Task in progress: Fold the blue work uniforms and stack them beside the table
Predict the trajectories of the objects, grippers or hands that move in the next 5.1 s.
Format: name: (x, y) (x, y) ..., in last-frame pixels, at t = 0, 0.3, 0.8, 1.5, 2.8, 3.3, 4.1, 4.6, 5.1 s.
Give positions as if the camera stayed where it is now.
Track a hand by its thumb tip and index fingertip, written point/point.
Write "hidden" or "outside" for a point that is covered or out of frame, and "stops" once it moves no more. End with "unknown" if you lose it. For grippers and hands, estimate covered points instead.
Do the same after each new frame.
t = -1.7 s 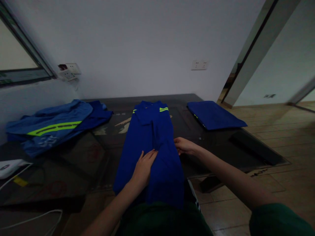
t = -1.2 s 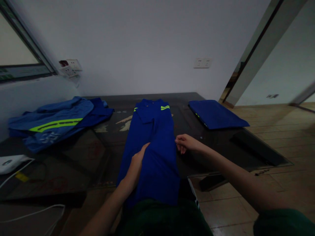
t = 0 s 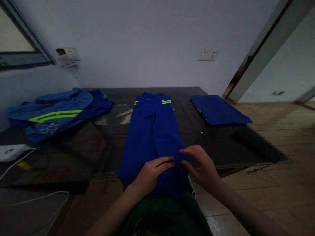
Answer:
left hand: (162, 168)/(176, 165) (172, 171)/(178, 167) (169, 177)/(180, 173) (159, 171)/(175, 179) unknown
right hand: (182, 161)/(179, 152) (173, 187)/(181, 177) (184, 194)/(181, 180) (172, 206)/(162, 199) (165, 120)/(164, 117) (165, 120)/(162, 116) (157, 116)/(155, 116) (154, 115)/(154, 117) (154, 115)/(152, 114)

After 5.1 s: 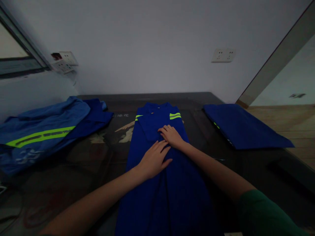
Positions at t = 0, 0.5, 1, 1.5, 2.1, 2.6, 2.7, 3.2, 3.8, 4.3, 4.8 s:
left hand: (168, 158)/(169, 148) (170, 165)/(167, 144) (167, 142)/(166, 132) (161, 146)/(165, 137) (156, 141)/(158, 143) (162, 137)/(162, 134) (161, 135)/(162, 134) (162, 135)/(161, 141) (161, 132)/(160, 139) (166, 143)/(158, 138) (165, 143)/(160, 124)
right hand: (161, 133)/(158, 131) (173, 134)/(173, 126) (167, 133)/(163, 130) (163, 135)/(163, 135) (160, 135)/(161, 136) (161, 132)/(159, 133) (162, 132)/(159, 131) (163, 131)/(160, 132) (161, 139)/(162, 136) (160, 136)/(161, 137) (160, 136)/(156, 128)

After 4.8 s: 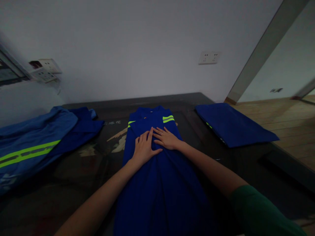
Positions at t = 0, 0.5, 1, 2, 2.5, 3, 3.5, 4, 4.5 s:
blue work shirt with neon stripes: (156, 164) (156, 163) (155, 156) (154, 153) (156, 157) (156, 161) (164, 192) (162, 186) (164, 210)
left hand: (160, 149)/(153, 129) (165, 153)/(165, 140) (165, 155)/(171, 144) (165, 156)/(170, 144) (165, 156)/(171, 144) (166, 155)/(170, 145) (144, 207)/(155, 194) outside outside
right hand: (154, 142)/(150, 134) (161, 129)/(162, 123) (166, 113)/(167, 111) (167, 106)/(167, 106) (159, 116)/(163, 111) (167, 129)/(164, 126) outside outside outside

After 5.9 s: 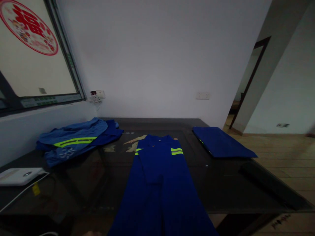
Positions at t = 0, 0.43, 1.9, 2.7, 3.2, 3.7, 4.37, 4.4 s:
blue work shirt with neon stripes: hidden (169, 172) (158, 166) (158, 163) (158, 163) (158, 163) (158, 161) (158, 161)

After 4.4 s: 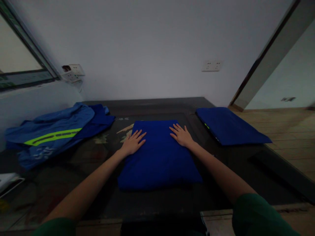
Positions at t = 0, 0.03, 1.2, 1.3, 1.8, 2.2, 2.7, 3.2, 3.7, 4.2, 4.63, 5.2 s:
blue work shirt with neon stripes: (158, 151) (158, 152) (158, 151) (159, 154) (159, 157) (159, 158) (159, 156) (158, 155) (158, 154) (159, 156) (159, 154) (156, 151)
right hand: (172, 134)/(170, 128) (173, 134)/(172, 127) (186, 146)/(183, 142) (191, 152)/(188, 145) (194, 179)/(189, 163) (194, 178)/(194, 166) (201, 178)/(192, 170) (160, 165)/(160, 153) (183, 161)/(183, 149) (166, 175)/(163, 159) (187, 168)/(187, 154) (162, 141)/(162, 133)

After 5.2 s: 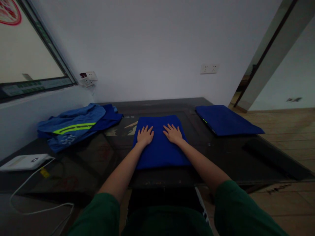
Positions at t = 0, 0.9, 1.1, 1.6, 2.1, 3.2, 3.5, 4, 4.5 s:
blue work shirt with neon stripes: (159, 141) (161, 147) (161, 148) (160, 144) (159, 143) (228, 115) (226, 120) (231, 122) (235, 118)
left hand: (154, 131)/(152, 127) (154, 122)/(152, 119) (150, 122)/(146, 119) (138, 125)/(138, 123) (143, 123)/(144, 125) (204, 102)/(204, 102) (202, 112)/(200, 110) (205, 112)/(200, 107) (205, 106)/(208, 102)
right hand: (164, 132)/(164, 126) (165, 121)/(167, 118) (170, 120)/(173, 118) (184, 127)/(185, 123) (184, 145)/(183, 134) (261, 113)/(259, 111) (258, 122)/(257, 121) unknown

